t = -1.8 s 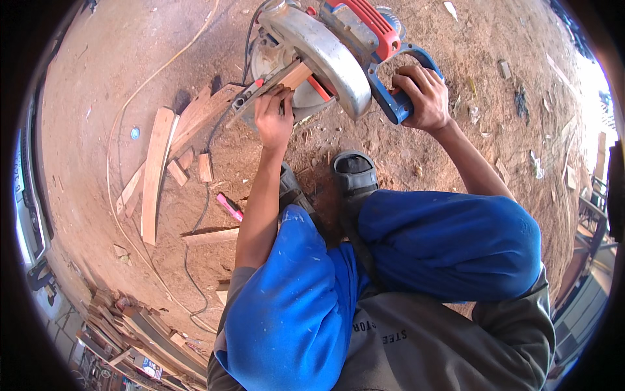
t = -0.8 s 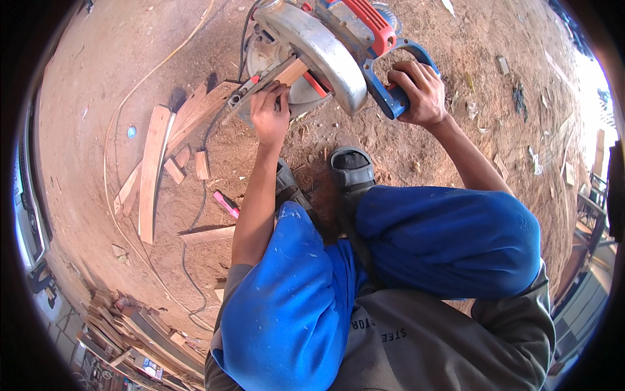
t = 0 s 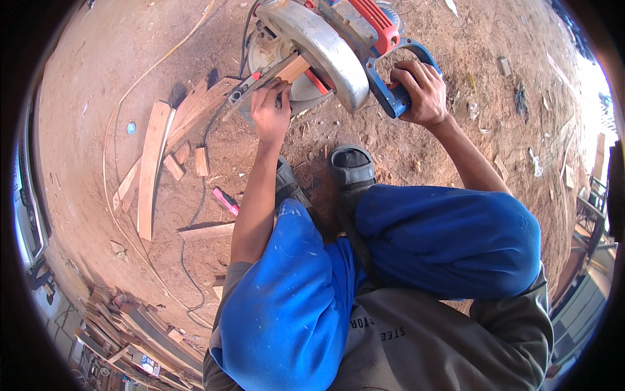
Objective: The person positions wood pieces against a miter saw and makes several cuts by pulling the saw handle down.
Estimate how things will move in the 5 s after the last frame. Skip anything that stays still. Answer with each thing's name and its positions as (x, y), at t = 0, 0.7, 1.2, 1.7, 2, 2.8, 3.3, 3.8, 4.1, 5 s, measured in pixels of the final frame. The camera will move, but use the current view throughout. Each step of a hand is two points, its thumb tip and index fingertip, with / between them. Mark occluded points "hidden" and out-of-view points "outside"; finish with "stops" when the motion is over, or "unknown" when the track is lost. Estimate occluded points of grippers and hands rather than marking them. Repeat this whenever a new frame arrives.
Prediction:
miter saw with blue handle: (342, 49) (341, 49) (340, 47) (340, 48) (345, 44) (353, 39) stops
right hand: (395, 94)/(394, 74) (392, 93)/(393, 75) (391, 94)/(393, 75) (392, 94)/(392, 77) (392, 92)/(393, 78) (404, 91)/(398, 69) (408, 89)/(401, 68) stops

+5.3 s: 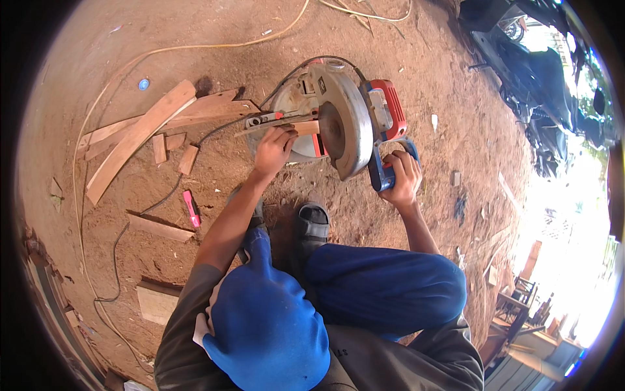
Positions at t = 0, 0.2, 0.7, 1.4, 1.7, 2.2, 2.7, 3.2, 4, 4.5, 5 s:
miter saw with blue handle: (366, 124) (366, 124) (366, 123) (367, 124) (366, 125) (367, 125) (365, 123) (370, 110) (384, 106) stops
short reddish wood block: (305, 128) (304, 128) (305, 129) (306, 131) (307, 129) (307, 126) (306, 128) (301, 126) (368, 136) (368, 136) hidden
small pale wood block: hidden hidden hidden hidden hidden hidden hidden hidden (371, 121) (355, 113) (364, 115)
left hand: (294, 139)/(295, 135) (294, 139)/(296, 135) (298, 143)/(300, 138) (301, 147)/(304, 138) (300, 146)/(303, 138) (301, 144)/(303, 134) (299, 156)/(305, 136) (289, 164)/(295, 137) (274, 142)/(279, 118) (274, 157)/(277, 128) (288, 152)/(280, 135)
right hand: (383, 175)/(389, 159) (383, 174)/(389, 158) (383, 172)/(388, 158) (383, 172)/(389, 159) (381, 176)/(387, 159) (385, 176)/(389, 158) (389, 170)/(394, 156) (400, 140)/(405, 120) (356, 161)/(371, 150) (319, 129)/(325, 115) (339, 130)/(346, 124)

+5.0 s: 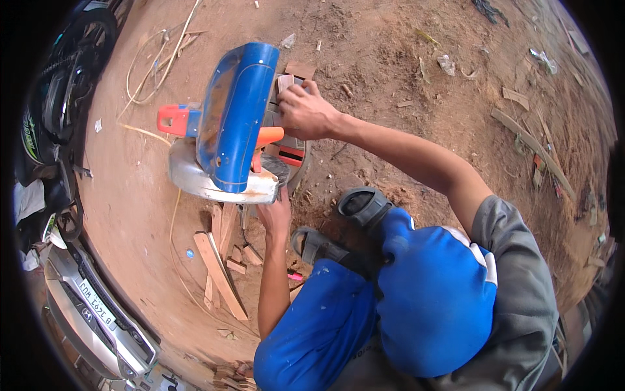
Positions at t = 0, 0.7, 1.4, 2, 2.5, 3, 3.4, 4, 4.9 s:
short reddish wood block: hidden hidden (324, 215) (295, 246) (288, 251) (269, 268) (283, 259) (307, 236) (297, 250)
small pale wood block: (285, 86) (293, 80) (301, 74) hidden hidden hidden hidden (325, 187) (309, 244)
small brown wood block: (300, 70) hidden hidden hidden hidden hidden hidden (331, 208) (296, 235)
left hand: (288, 183)/(271, 179) (296, 197)/(280, 189) (336, 217)/(335, 210) (303, 229)/(310, 220) (298, 234)/(297, 224) (261, 248)/(278, 227) (272, 244)/(292, 225) (295, 216)/(316, 198) (290, 237)/(299, 220)
right hand: (288, 125)/(287, 110) (293, 108)/(286, 88) (305, 66)/(296, 54) (320, 64)/(310, 53) (336, 84)/(329, 69) (330, 103)/(322, 82) (340, 100)/(344, 90) (327, 193)/(322, 188) (323, 242)/(299, 236)

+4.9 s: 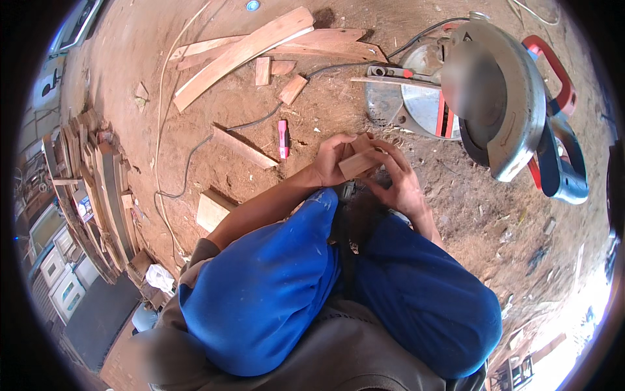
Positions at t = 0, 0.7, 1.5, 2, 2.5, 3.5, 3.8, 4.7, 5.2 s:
short reddish wood block: (350, 152) (299, 130) (256, 87) (264, 83) stops
small pale wood block: (359, 163) (303, 125) (275, 81) (283, 80) stops
small brown wood block: (363, 145) (304, 139) (281, 91) stops
long reddish wood plank: (239, 52) (239, 52) (239, 52) (239, 52) (240, 53) (234, 66) (216, 30) (269, 53) (253, 71)
long pale wood plank: (259, 54) (259, 54) (259, 54) (259, 54) (259, 54) (240, 70) (254, 30) stops
left hand: (352, 135)/(374, 140) (285, 112)/(313, 106) (270, 94)/(252, 72) (278, 96)/(256, 72) (232, 77)/(225, 51) (225, 88)/(228, 69) (218, 51)/(210, 31) (255, 84)/(253, 55) (245, 99)/(238, 69)
right hand: (368, 180)/(372, 153) (356, 173)/(357, 155) (380, 164)/(382, 152) (382, 162)/(383, 151) (382, 164)/(383, 154) (383, 166)/(383, 156) (385, 169)/(384, 158) (387, 164)/(387, 155) (383, 165)/(383, 155)

